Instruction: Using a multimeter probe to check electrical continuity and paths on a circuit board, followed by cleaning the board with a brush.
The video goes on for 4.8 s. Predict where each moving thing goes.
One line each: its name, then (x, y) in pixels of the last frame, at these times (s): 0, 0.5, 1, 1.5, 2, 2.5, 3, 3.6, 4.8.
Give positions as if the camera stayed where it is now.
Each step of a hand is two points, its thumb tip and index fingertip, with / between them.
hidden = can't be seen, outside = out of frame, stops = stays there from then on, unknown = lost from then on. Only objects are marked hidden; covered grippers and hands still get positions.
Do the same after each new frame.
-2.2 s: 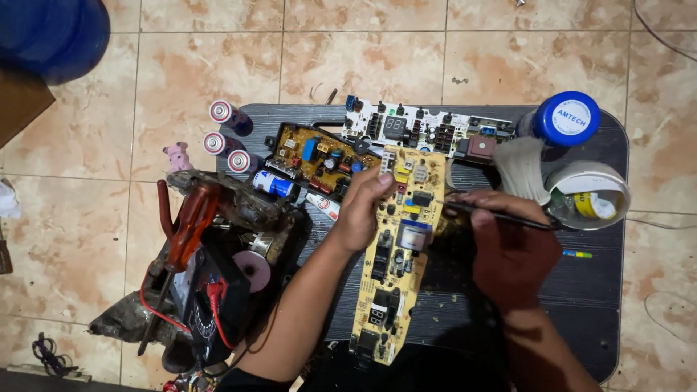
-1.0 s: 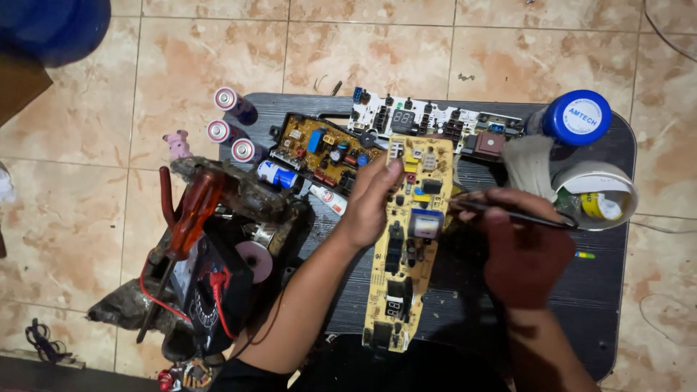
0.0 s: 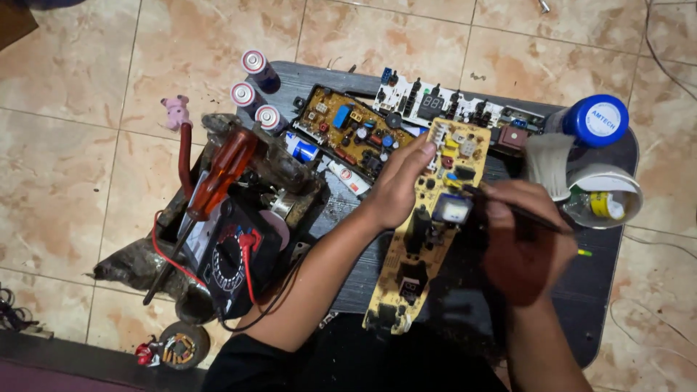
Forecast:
long pale yellow circuit board: (431, 229) (437, 222) (437, 224) (436, 226) (437, 231) (435, 232) (434, 233) (450, 215) (452, 282)
black multimeter probe: (512, 207) (488, 255) (480, 254) (495, 273) (475, 259) (466, 257) (459, 258) (533, 304) (586, 258)
left hand: (414, 151)/(439, 133) (406, 144)/(428, 124) (416, 145)/(431, 123) (417, 145)/(432, 126) (421, 151)/(439, 126) (417, 150)/(437, 126) (419, 150)/(443, 126) (364, 155)/(383, 119) (373, 274)/(450, 234)
right hand: (492, 197)/(486, 197) (473, 250)/(477, 249) (454, 239)/(459, 236) (471, 259)/(471, 257) (457, 254)/(455, 244) (445, 250)/(444, 242) (437, 250)/(437, 241) (457, 310)/(524, 269) (600, 263)/(591, 216)

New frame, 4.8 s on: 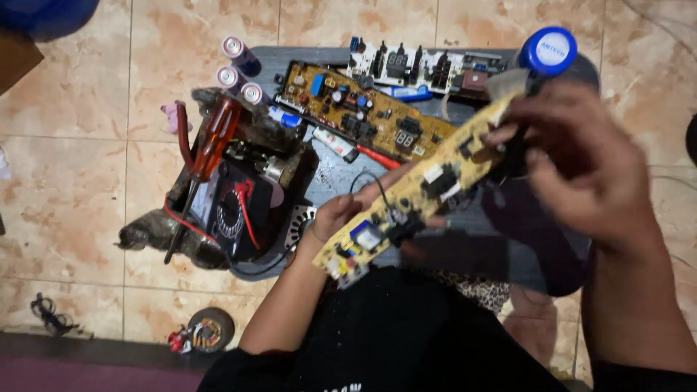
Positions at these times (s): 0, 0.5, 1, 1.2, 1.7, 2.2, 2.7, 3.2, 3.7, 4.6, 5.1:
long pale yellow circuit board: (416, 196) (393, 194) (379, 153) (375, 147) (374, 144) (376, 154) (369, 146) (365, 141) stops
black multimeter probe: (516, 147) (486, 179) (463, 204) (443, 208) (425, 204) (425, 210) (420, 212) (429, 213) (423, 216) (397, 227) (397, 228)
left hand: (348, 198)/(420, 167) (349, 219)/(407, 185) (348, 169)/(392, 154) (344, 160)/(381, 144) (327, 171)/(356, 151) (344, 180)/(374, 150) (340, 173)/(368, 143) (320, 173)/(346, 153) (325, 171)/(350, 149) (316, 169)/(339, 152) (312, 167)/(338, 150)
right hand: (528, 149)/(514, 109) (547, 82)/(553, 123) (448, 204)/(431, 198) (421, 204)/(421, 200) (416, 203)/(408, 189) (413, 206)/(412, 201) (408, 210)/(410, 204) (418, 212)/(424, 210) (405, 214)/(412, 214) (379, 226)/(383, 222) (377, 224)/(381, 220)

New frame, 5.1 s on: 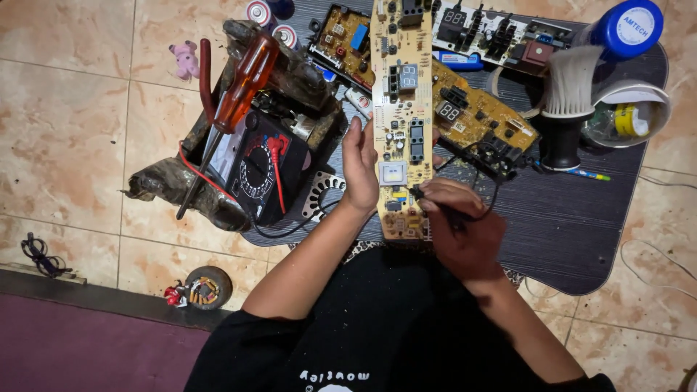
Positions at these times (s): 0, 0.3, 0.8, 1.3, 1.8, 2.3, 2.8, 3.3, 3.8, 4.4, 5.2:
black multimeter probe: (442, 206) (444, 204) (442, 207) (439, 210) (442, 208) (441, 211) (442, 218) (442, 201) (435, 208) (415, 217) (418, 215)
left hand: (344, 129)/(369, 115) (343, 129)/(370, 113) (344, 127)/(366, 112) (346, 121)/(379, 106) (347, 118)/(391, 103) (350, 114)/(401, 101) (354, 111)/(406, 101) (359, 111)/(406, 98) (362, 118)/(404, 97) (366, 115)/(423, 117) (374, 104)/(385, 120)
right hand: (419, 199)/(425, 195) (425, 199)/(431, 196) (423, 202)/(429, 200) (414, 204)/(420, 202) (423, 202)/(428, 199) (416, 202)/(419, 200) (421, 215)/(427, 213) (425, 200)/(429, 199) (412, 206)/(420, 202) (396, 214)/(395, 206) (406, 212)/(401, 204)

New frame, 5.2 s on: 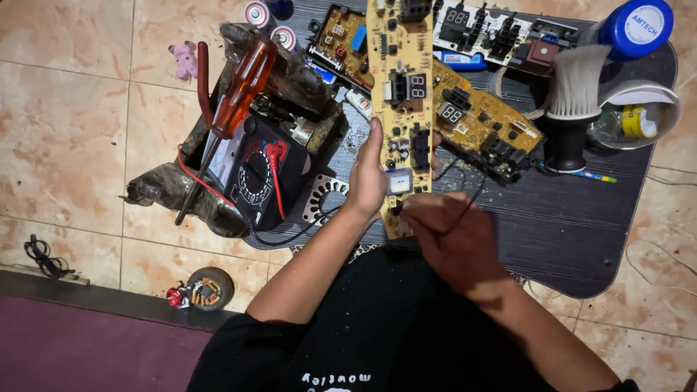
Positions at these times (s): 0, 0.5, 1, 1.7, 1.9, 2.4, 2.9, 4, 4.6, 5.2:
left hand: (376, 110)/(387, 124) (368, 116)/(424, 118) (379, 111)/(439, 124) (363, 115)/(430, 124) (362, 115)/(430, 124) (371, 112)/(434, 126) (369, 113)/(433, 124) (374, 111)/(434, 120) (365, 120)/(428, 128) (374, 114)/(439, 125)

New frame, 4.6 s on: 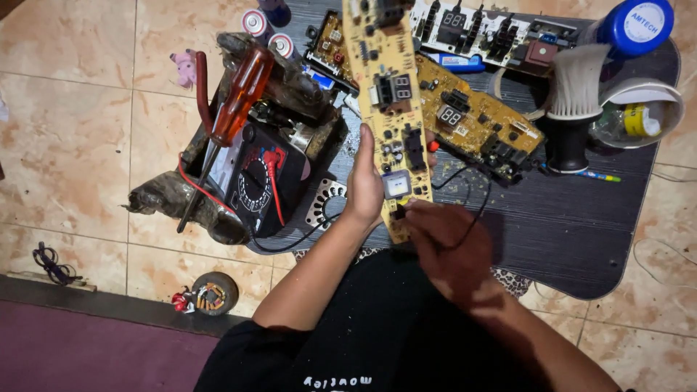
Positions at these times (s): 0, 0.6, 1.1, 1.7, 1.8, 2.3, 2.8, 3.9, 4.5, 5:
black multimeter probe: (423, 229) (416, 223) (429, 224) (473, 211) (479, 205) (471, 206) (449, 203) (472, 231) (456, 242) (449, 234)
left hand: (362, 125)/(426, 131) (370, 119)/(436, 128) (369, 125)/(431, 131) (370, 124)/(428, 125) (372, 122)/(428, 125) (357, 122)/(422, 124) (354, 124)/(419, 123) (370, 147)/(398, 135) (357, 142)/(411, 124) (359, 162)/(383, 140)
right hand: (410, 227)/(406, 217) (402, 223)/(397, 210) (414, 224)/(415, 214) (459, 211)/(469, 209) (472, 196)/(471, 204) (442, 200)/(453, 201) (425, 199)/(433, 202) (443, 221)/(457, 224) (435, 230)/(446, 230) (432, 220)/(441, 224)

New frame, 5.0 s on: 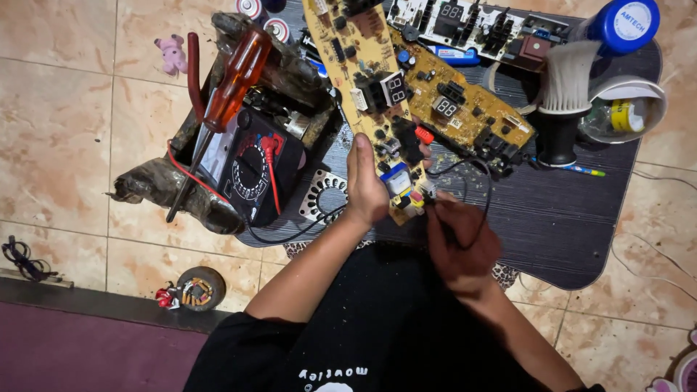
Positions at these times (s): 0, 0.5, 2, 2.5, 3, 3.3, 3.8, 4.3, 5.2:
long pale yellow circuit board: (380, 117) (369, 108) (366, 101) stops
left hand: (353, 152)/(377, 131) (350, 126)/(358, 131) (343, 121)/(409, 114) (342, 120)/(408, 111) (342, 122)/(406, 113) (344, 120)/(408, 111) (343, 120)/(407, 111) (344, 120)/(406, 112) (342, 115)/(409, 110)

